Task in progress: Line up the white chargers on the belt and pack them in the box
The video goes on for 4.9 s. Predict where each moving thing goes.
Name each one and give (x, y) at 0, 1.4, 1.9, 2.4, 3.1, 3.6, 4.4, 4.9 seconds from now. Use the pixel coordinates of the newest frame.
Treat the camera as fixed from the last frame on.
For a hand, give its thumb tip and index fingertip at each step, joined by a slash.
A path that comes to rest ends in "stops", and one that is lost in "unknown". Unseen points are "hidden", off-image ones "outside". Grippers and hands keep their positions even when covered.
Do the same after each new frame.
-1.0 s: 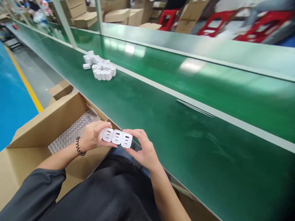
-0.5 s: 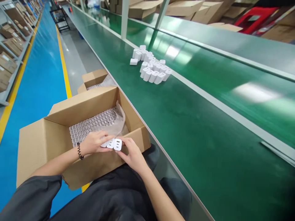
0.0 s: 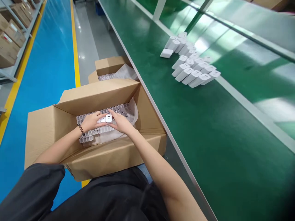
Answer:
small bunch of white charger shells: (106, 118) hidden hidden (108, 126) (129, 142) (132, 154) (145, 169) (151, 167)
right hand: (110, 125)/(108, 111) (118, 127)/(119, 126) (118, 125)/(120, 124) (116, 119)/(115, 114) (139, 151)/(138, 131) (141, 165)/(145, 145) (156, 186)/(153, 152) (153, 179)/(162, 153)

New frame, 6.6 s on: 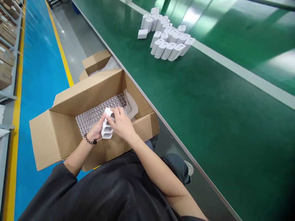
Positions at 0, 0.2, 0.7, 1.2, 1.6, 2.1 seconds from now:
small bunch of white charger shells: (108, 123) (105, 124) (99, 127) (102, 133) (101, 124) (96, 128)
left hand: (106, 112)/(113, 119) (103, 113)/(109, 119) (92, 117)/(103, 120) (93, 122)/(103, 121) (77, 145)/(79, 142) (79, 146)/(81, 146)
right hand: (107, 117)/(109, 111) (101, 132)/(103, 110) (102, 132)/(97, 121) (106, 136)/(95, 126) (105, 127)/(96, 123) (102, 130)/(96, 126)

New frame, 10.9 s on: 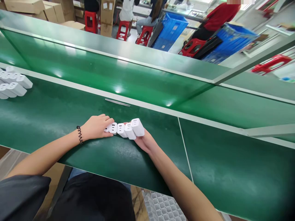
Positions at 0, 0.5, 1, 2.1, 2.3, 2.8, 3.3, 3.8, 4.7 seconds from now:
row of white chargers: (124, 129) (121, 130) (123, 130) (125, 133) (125, 132) (123, 133) (119, 132) stops
left hand: (111, 134)/(111, 125) (122, 138)/(120, 130) (130, 139)/(130, 123) (119, 139)/(121, 125) (118, 138)/(121, 125) (115, 137)/(117, 126) (106, 143)/(115, 123) (100, 140)/(110, 121) (92, 135)/(106, 127)
right hand: (134, 127)/(129, 122) (137, 127)/(134, 123) (147, 126)/(142, 118) (143, 141)/(138, 130) (142, 137)/(136, 129) (133, 141)/(130, 124) (126, 141)/(126, 125) stops

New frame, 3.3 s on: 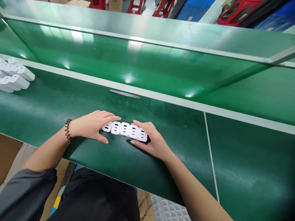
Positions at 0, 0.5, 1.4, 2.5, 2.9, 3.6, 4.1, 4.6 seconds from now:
left hand: (109, 141)/(120, 119) (103, 138)/(113, 117) (93, 132)/(109, 124) (106, 135)/(112, 116) (107, 134)/(118, 115) (101, 131)/(117, 110) (111, 134)/(120, 118) (115, 140)/(120, 122)
right hand: (132, 140)/(133, 121) (132, 139)/(132, 121) (132, 139)/(133, 121) (132, 139)/(132, 123) (133, 138)/(132, 125) (135, 138)/(136, 123) (134, 140)/(133, 128) (132, 142)/(134, 125)

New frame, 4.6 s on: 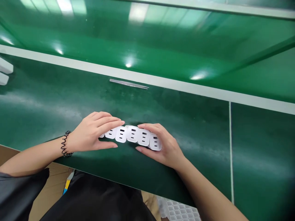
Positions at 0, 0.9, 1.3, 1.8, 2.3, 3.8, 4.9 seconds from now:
row of white chargers: (130, 134) (129, 134) (129, 135) (129, 139) (128, 142) (128, 143) (114, 140)
pair of white chargers: hidden hidden hidden hidden hidden (142, 147) (169, 116)
left hand: (117, 145)/(123, 124) (115, 138)/(123, 126) (116, 139)/(123, 126) (116, 149)/(123, 128) (115, 147)/(122, 133) (116, 148)/(121, 134) (108, 149)/(118, 127)
right hand: (138, 145)/(140, 127) (144, 146)/(142, 129) (150, 146)/(148, 125) (140, 149)/(138, 135) (138, 156)/(136, 136) (133, 157)/(135, 134) (121, 151)/(124, 130)

